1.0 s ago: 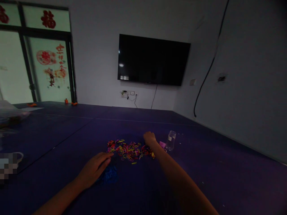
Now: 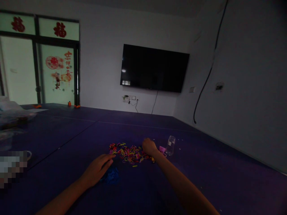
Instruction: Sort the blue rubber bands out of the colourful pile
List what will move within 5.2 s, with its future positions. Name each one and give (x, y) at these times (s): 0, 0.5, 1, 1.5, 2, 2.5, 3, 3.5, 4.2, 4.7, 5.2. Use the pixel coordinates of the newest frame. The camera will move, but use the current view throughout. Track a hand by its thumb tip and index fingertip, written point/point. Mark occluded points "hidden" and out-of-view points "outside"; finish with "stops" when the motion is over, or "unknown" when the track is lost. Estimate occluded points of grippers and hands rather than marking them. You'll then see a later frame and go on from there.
left hand: (112, 162)/(116, 158) (116, 167)/(119, 164) (119, 169)/(117, 174) (108, 165)/(105, 171) (109, 160)/(104, 169) (107, 156)/(104, 167) stops
right hand: (144, 146)/(143, 146) (134, 153)/(132, 153) (119, 171)/(118, 170) (151, 148)/(148, 150) (152, 148)/(151, 153) (153, 147)/(151, 152) (152, 149)/(150, 156) (152, 148)/(150, 153) (150, 149)/(149, 154) (150, 148)/(147, 152) (151, 146)/(146, 150)

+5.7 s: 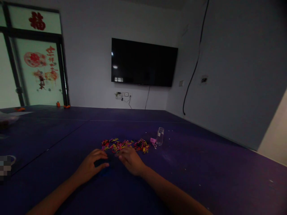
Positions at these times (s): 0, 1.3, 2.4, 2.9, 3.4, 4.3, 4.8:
left hand: (109, 164)/(108, 161) (102, 158)/(101, 165) (102, 155)/(102, 162) stops
right hand: (120, 157)/(117, 158) (141, 140)/(140, 143) (142, 140)/(137, 143) (139, 143)/(135, 146) (139, 141)/(136, 145) (143, 139)/(137, 142) (139, 142)/(135, 146)

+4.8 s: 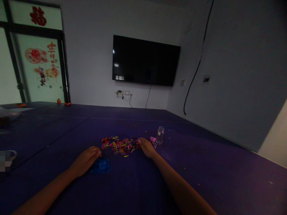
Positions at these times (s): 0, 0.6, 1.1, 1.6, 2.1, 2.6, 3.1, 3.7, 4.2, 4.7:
left hand: (101, 153)/(101, 159) (101, 153)/(101, 160) (101, 153)/(101, 160) (101, 153)/(101, 160) (101, 153)/(101, 161) (103, 155)/(102, 161) (111, 166)/(111, 166) (100, 160)/(100, 164) (104, 159)/(101, 163) (104, 158)/(102, 162)
right hand: (138, 141)/(135, 145) (137, 143)/(135, 143) (136, 144)/(135, 143) (136, 143)/(134, 144) (140, 145)/(135, 143) (138, 144)/(133, 144) (112, 165)/(108, 164) (134, 141)/(132, 143) (139, 143)/(138, 142) (139, 142)/(137, 142)

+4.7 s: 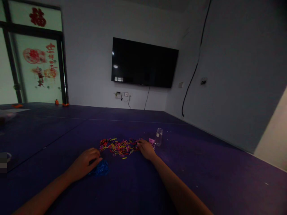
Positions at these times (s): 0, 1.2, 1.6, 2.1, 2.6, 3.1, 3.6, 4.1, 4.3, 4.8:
right hand: (138, 144)/(136, 144) (141, 143)/(140, 141) (140, 143)/(139, 141) (140, 142)/(139, 143) (143, 141)/(139, 139) (143, 143)/(138, 142) (122, 151)/(118, 149) (139, 143)/(134, 138) (142, 143)/(139, 140) (140, 145)/(136, 142)

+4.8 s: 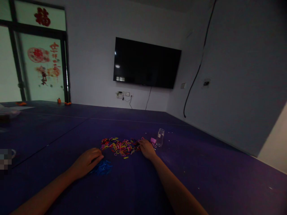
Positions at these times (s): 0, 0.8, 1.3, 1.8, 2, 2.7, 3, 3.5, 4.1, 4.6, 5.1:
yellow rubber band: (126, 158) (126, 158) (126, 158) (126, 158) (126, 158) (126, 158) (126, 158) (126, 158) (126, 158) (127, 158) (127, 167)
left hand: (104, 157)/(102, 162) (104, 158)/(102, 162) (103, 157)/(101, 163) (104, 158)/(104, 161) (107, 163)/(108, 158) (110, 160)/(108, 167) (101, 157)/(101, 162) (100, 157)/(101, 161) (104, 155)/(101, 161) (118, 164)/(115, 169) (123, 170)/(125, 174)
right hand: (140, 145)/(137, 142) (141, 144)/(137, 143) (141, 146)/(137, 142) (141, 143)/(137, 137) (125, 162)/(118, 153) (113, 177)/(106, 164) (127, 162)/(121, 156) (145, 148)/(142, 148) (127, 158)/(127, 159) (129, 158)/(128, 159) (129, 167)/(129, 168)

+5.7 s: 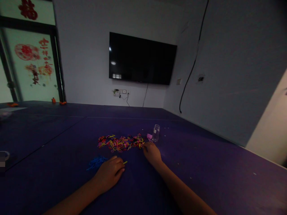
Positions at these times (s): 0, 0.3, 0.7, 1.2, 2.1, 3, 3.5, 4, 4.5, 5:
small bunch of yellow rubber bands: hidden hidden hidden (141, 145) (139, 144) (127, 155) (122, 161) (123, 163) stops
left hand: (123, 169)/(125, 172) (124, 169)/(124, 173) (123, 168)/(124, 172) (123, 168)/(124, 173) (123, 169)/(124, 173) (121, 162)/(126, 155) (122, 162)/(121, 165) (121, 166)/(122, 167) (123, 169)/(123, 170) (124, 171)/(126, 171)
right hand: (144, 148)/(141, 148) (141, 148)/(140, 148) (148, 144)/(147, 145) (144, 147)/(140, 146) (142, 149)/(136, 148) (130, 160)/(126, 157) (125, 163)/(121, 163) (127, 163)/(121, 163) (145, 149)/(140, 145) (143, 149)/(141, 149)

